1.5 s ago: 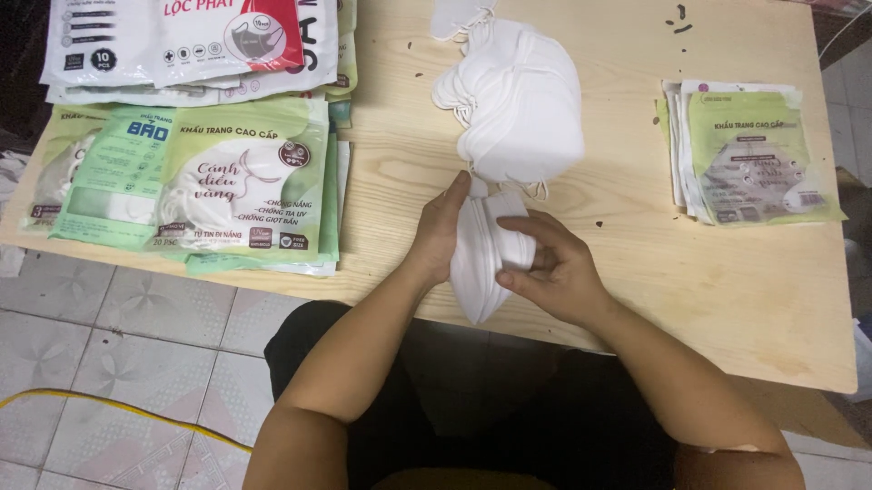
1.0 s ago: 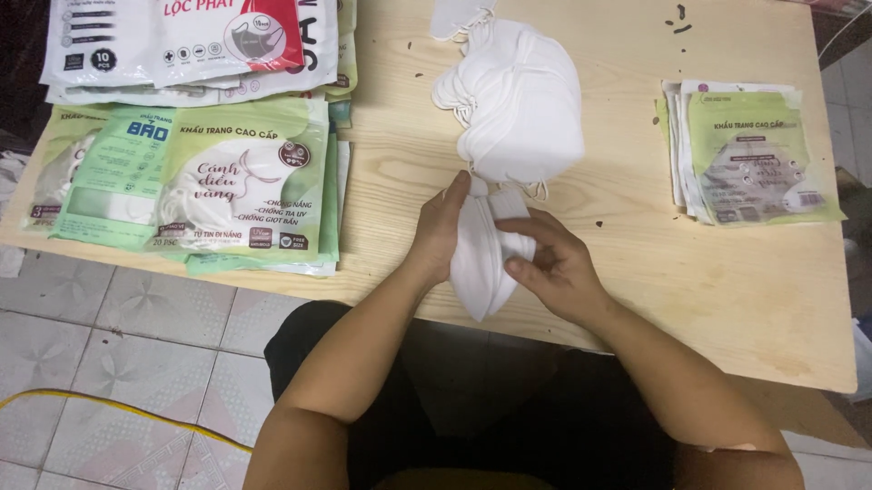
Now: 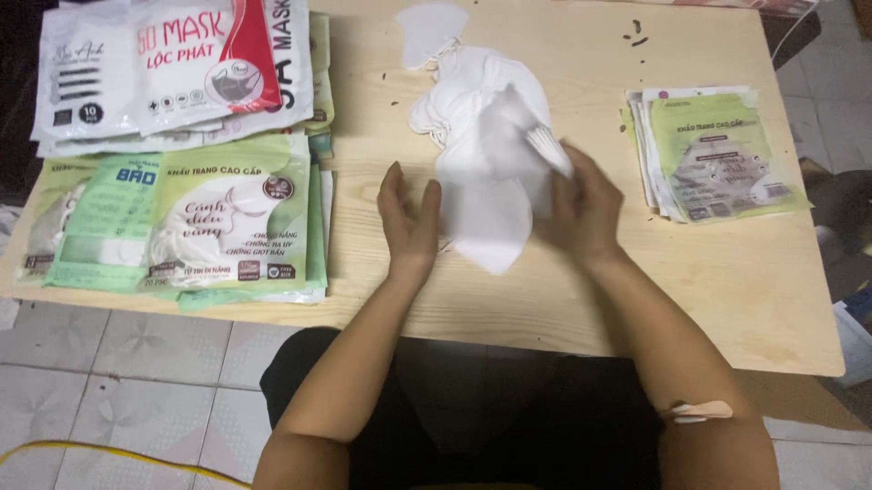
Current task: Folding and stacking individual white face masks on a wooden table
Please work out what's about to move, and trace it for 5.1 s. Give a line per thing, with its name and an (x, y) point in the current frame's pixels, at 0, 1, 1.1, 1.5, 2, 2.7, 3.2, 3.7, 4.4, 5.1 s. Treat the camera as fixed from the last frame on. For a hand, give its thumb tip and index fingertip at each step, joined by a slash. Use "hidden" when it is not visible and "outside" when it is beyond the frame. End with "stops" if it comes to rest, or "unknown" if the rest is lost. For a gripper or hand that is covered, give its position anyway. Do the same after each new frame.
stack of white face masks: (525, 140) (368, 156) (365, 156) (375, 161) (475, 220) (397, 171) (344, 165) (500, 249) (635, 240) (603, 249)
smaller bunch of white face masks: (486, 225) (483, 223) (481, 224) (501, 192) (503, 160) stops
green plastic mask pouch: (722, 155) (722, 155) (722, 155) (722, 155) (719, 159) (697, 170) (450, 263) (456, 302) (483, 253) (450, 247)
left hand: (435, 186)/(394, 167) (360, 174)/(348, 158) (359, 173)/(347, 158) (376, 180)/(363, 166) (464, 241)/(463, 220) (391, 196)/(374, 164) (357, 180)/(328, 165) (471, 249)/(445, 190) (519, 318)/(521, 265) (513, 271)/(488, 228)
right hand: (558, 172)/(561, 151) (498, 229)/(527, 187) (501, 230)/(522, 191) (525, 189)/(528, 173) (670, 198)/(676, 183) (720, 179)/(722, 197) (421, 266)/(422, 210) (522, 252)/(522, 235) (662, 256)/(659, 230) (627, 254)/(628, 234)

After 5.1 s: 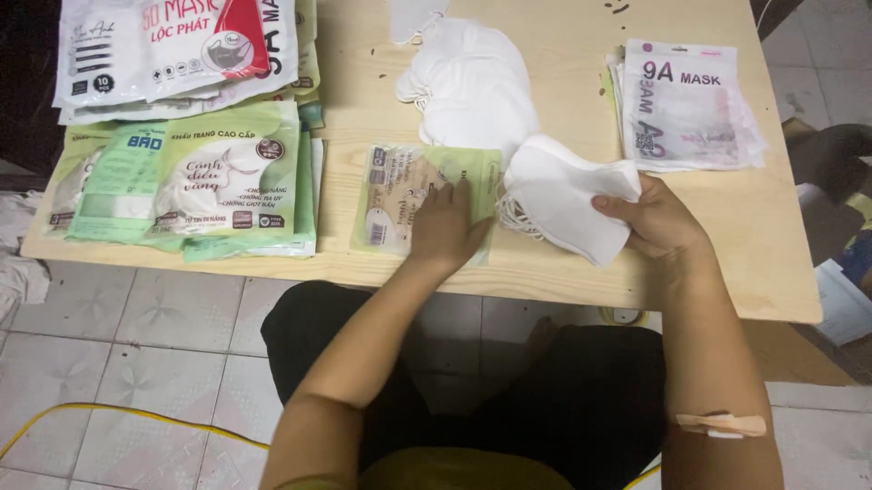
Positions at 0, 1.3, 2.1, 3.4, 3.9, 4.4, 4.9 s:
stack of white face masks: (570, 197) (502, 239) (461, 231) (449, 224) (444, 226) (480, 268) (413, 247)
green plastic mask pouch: (426, 201) (439, 221) (465, 234) (465, 227) (460, 227) (486, 250) (419, 230)
left hand: (487, 224)/(464, 185) (470, 241)/(468, 221) (515, 261)/(511, 242) (500, 306)/(492, 253) (496, 276)/(495, 262) (443, 234)/(431, 207) (395, 296)/(412, 285)
right hand: (591, 201)/(592, 182) (499, 226)/(514, 198) (497, 240)/(496, 227) (510, 284)/(504, 273) (580, 239)/(563, 211) (506, 254)/(512, 205) (465, 207)/(470, 190)

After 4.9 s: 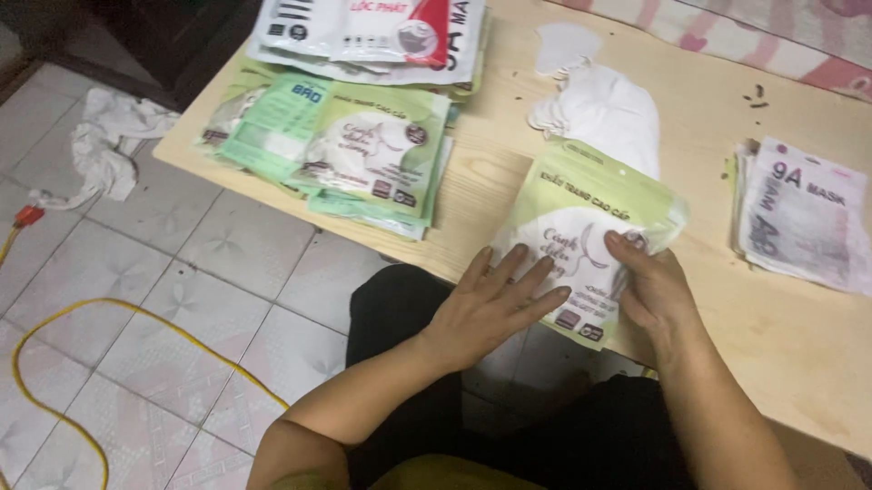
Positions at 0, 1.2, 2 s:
stack of white face masks: (579, 256) (277, 130) (296, 117)
green plastic mask pouch: (586, 242) (276, 123) (297, 115)
left hand: (527, 296)/(569, 290) (252, 159)/(291, 130) (592, 216)/(605, 192)
right hand: (600, 235)/(605, 221) (595, 244)/(584, 234) (622, 193)/(654, 168)

